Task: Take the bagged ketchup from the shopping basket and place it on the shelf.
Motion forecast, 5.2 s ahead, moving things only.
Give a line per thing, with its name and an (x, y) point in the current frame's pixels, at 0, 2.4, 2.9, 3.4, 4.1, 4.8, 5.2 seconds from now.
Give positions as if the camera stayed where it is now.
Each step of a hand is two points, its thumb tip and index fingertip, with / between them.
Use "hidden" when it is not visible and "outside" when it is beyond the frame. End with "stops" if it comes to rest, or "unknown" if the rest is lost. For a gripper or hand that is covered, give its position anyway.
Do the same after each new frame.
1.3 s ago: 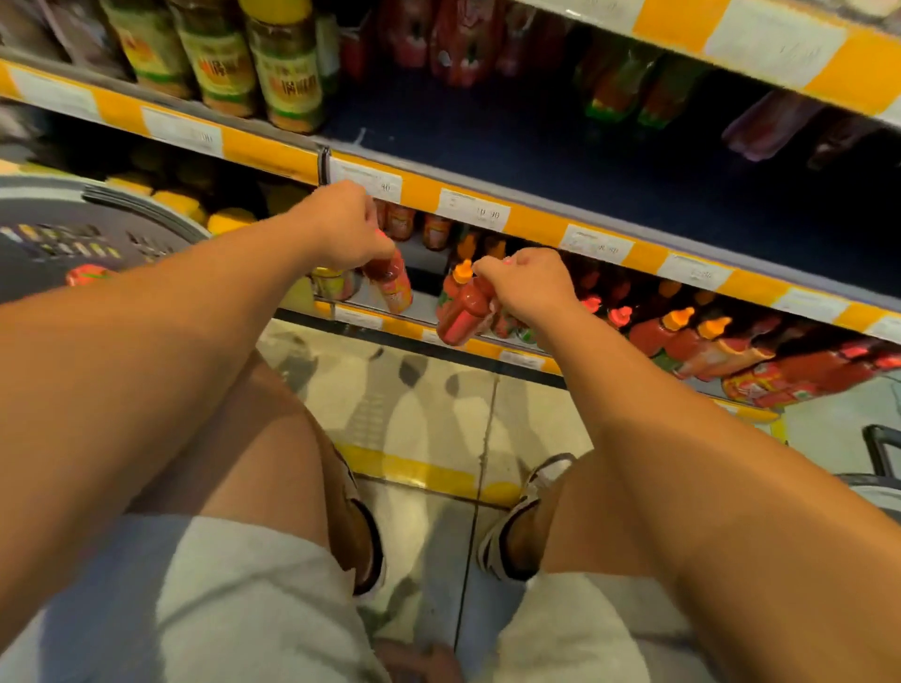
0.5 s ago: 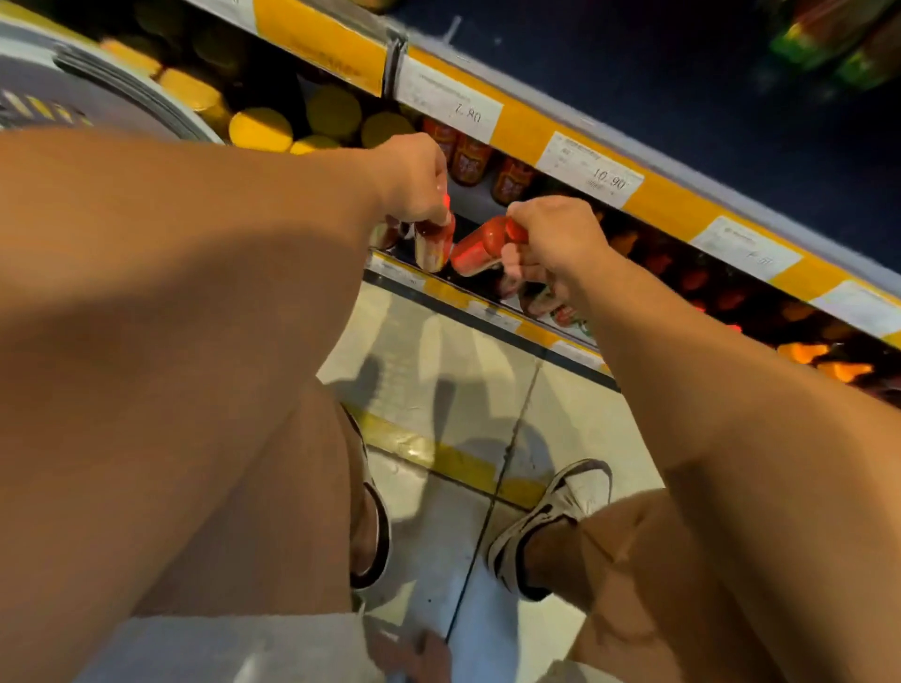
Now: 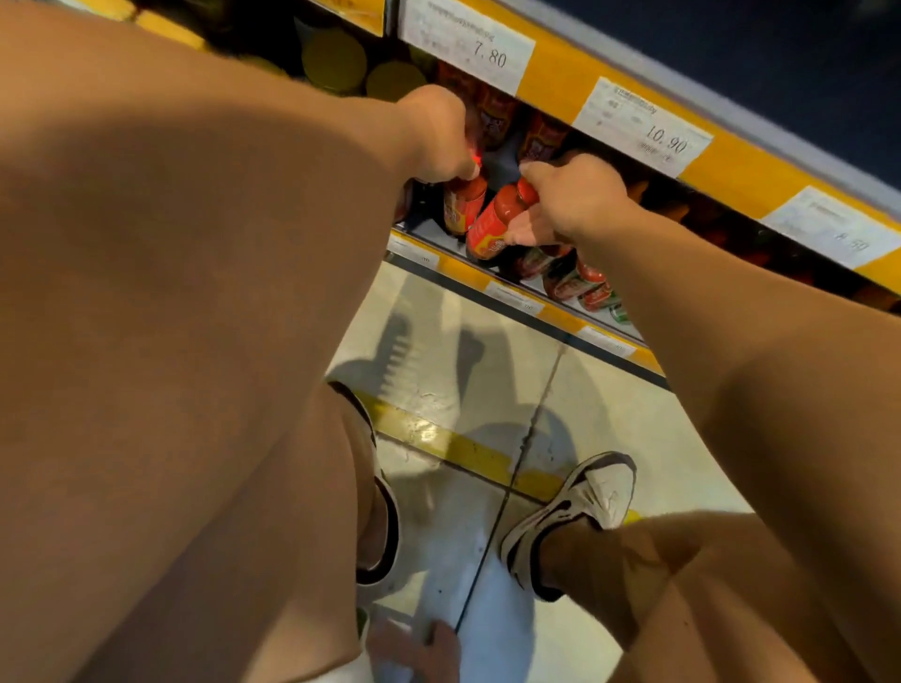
red chili sauce bottle: (463, 199) hidden hidden (486, 189) hidden hidden hidden
red chili sauce bottle: (498, 220) hidden hidden (524, 198) hidden hidden hidden

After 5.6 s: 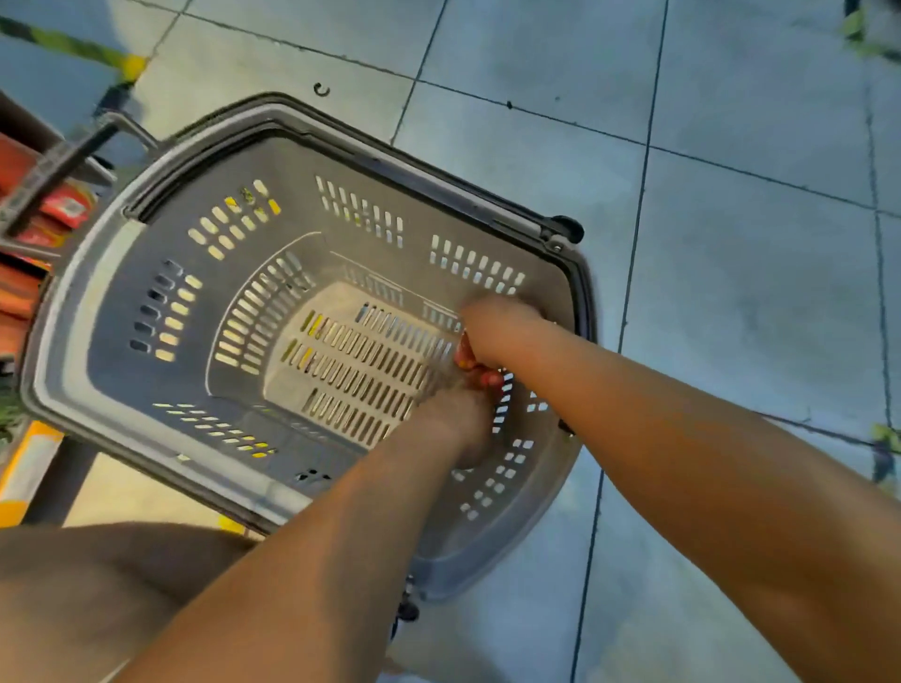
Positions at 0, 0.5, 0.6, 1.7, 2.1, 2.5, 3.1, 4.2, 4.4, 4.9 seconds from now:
red chili sauce bottle: hidden hidden hidden (173, 403) hidden hidden hidden outside outside outside
red chili sauce bottle: (467, 353) (464, 350) (463, 349) (385, 341) (3, 414) hidden hidden outside outside outside
left hand: (477, 440)/(489, 408) (472, 423)/(486, 398) (458, 427)/(472, 407) (113, 365)/(119, 367) unknown
right hand: (485, 366)/(482, 366) (478, 361)/(480, 360) (477, 360)/(476, 358) (372, 321)/(393, 324) outside unknown

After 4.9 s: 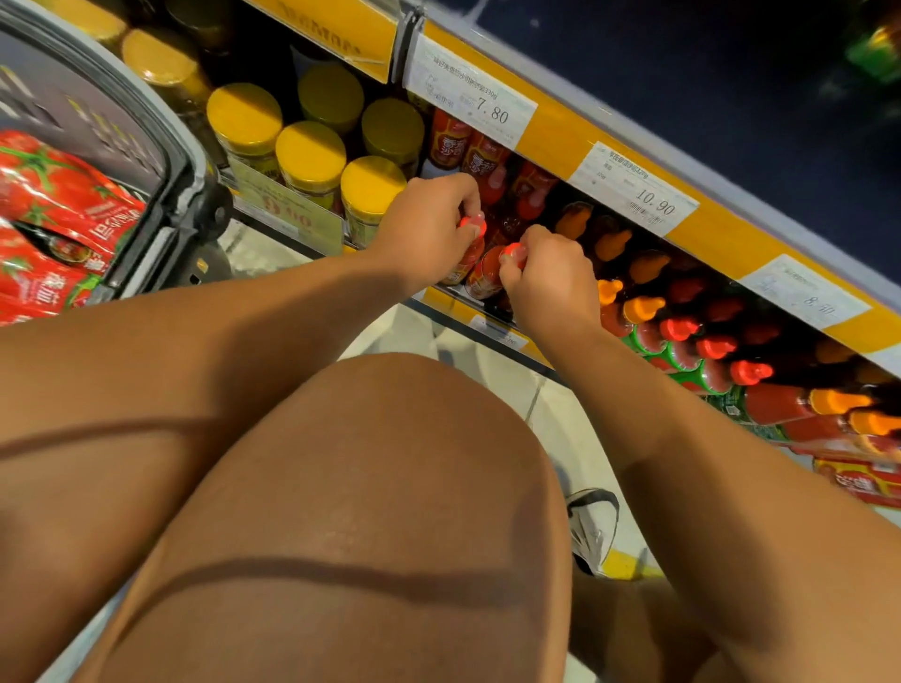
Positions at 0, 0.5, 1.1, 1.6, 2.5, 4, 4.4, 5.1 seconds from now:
left hand: (473, 225)/(473, 220) (487, 217)/(482, 219) (490, 214)/(480, 209) (604, 268)/(560, 282) outside outside outside outside/(896, 386)
right hand: (514, 248)/(525, 260) (524, 235)/(526, 240) (544, 255)/(534, 239) (688, 361)/(697, 297) outside outside outside unknown

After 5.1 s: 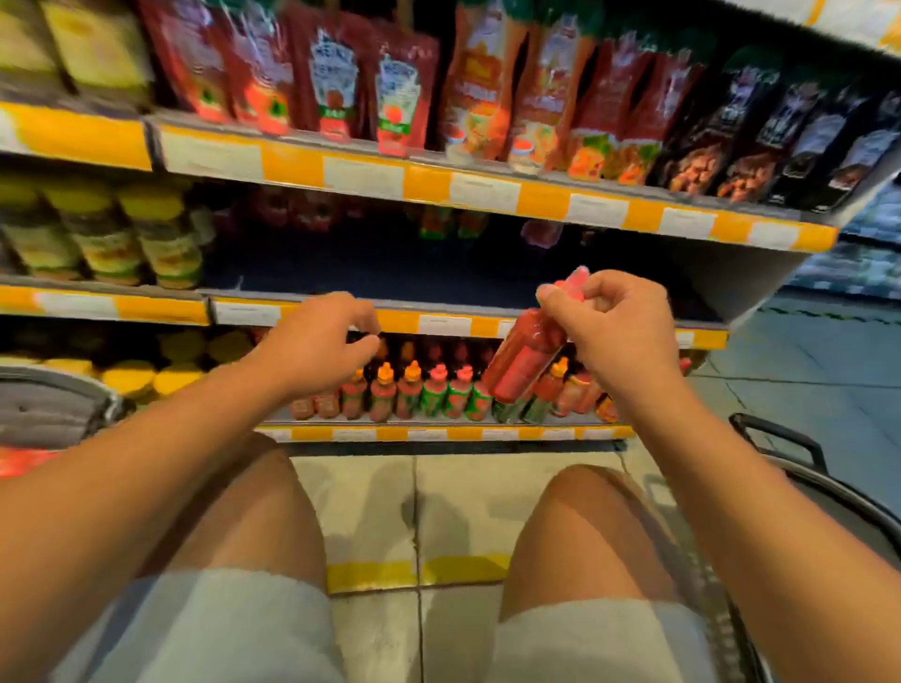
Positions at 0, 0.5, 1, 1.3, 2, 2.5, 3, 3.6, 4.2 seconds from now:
red chili sauce bottle: (528, 351) (317, 366) (285, 392) (259, 396) (242, 391) (245, 397) (248, 396) (235, 395) hidden
left hand: (375, 336)/(376, 334) (248, 350)/(238, 302) (233, 353)/(225, 300) (227, 339)/(220, 290) (197, 330)/(218, 287) (213, 319)/(218, 284) (218, 323)/(219, 285) (184, 339)/(173, 300) outside
right hand: (544, 284)/(567, 317) (357, 348)/(349, 348) (321, 386)/(306, 389) (287, 389)/(276, 384) (264, 376)/(252, 373) (279, 373)/(264, 373) (279, 374)/(264, 373) (245, 388)/(226, 374) outside

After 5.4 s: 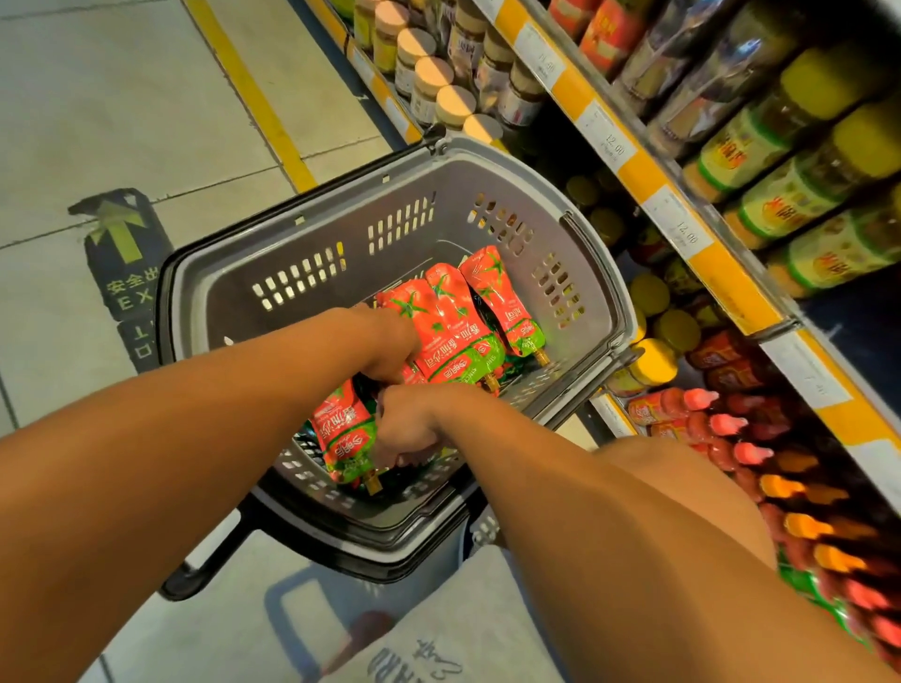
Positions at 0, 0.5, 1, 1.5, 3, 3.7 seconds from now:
red and green ketchup pouch: (342, 427) (347, 418) (352, 402) (396, 413) outside outside
red and green ketchup pouch: (405, 375) (388, 379) (371, 384) (353, 389) outside outside
left hand: (403, 382)/(406, 362) (412, 369)/(405, 362) (381, 363)/(390, 363) (376, 368)/(386, 368) outside outside
right hand: (383, 457)/(398, 457) (349, 454)/(393, 441) (407, 420)/(398, 377) (432, 410)/(457, 402) outside outside

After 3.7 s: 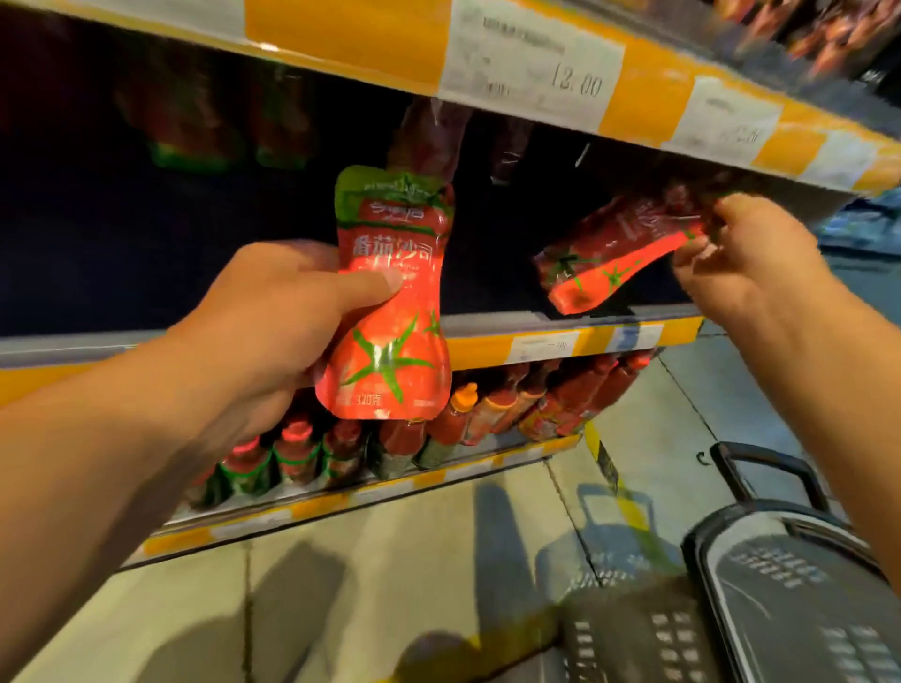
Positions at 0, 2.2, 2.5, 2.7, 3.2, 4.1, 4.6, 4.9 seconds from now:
red and green ketchup pouch: (619, 249) hidden (593, 167) stops
red and green ketchup pouch: (390, 296) hidden (480, 183) (494, 189) (547, 204) (604, 190) (622, 185) (622, 185)

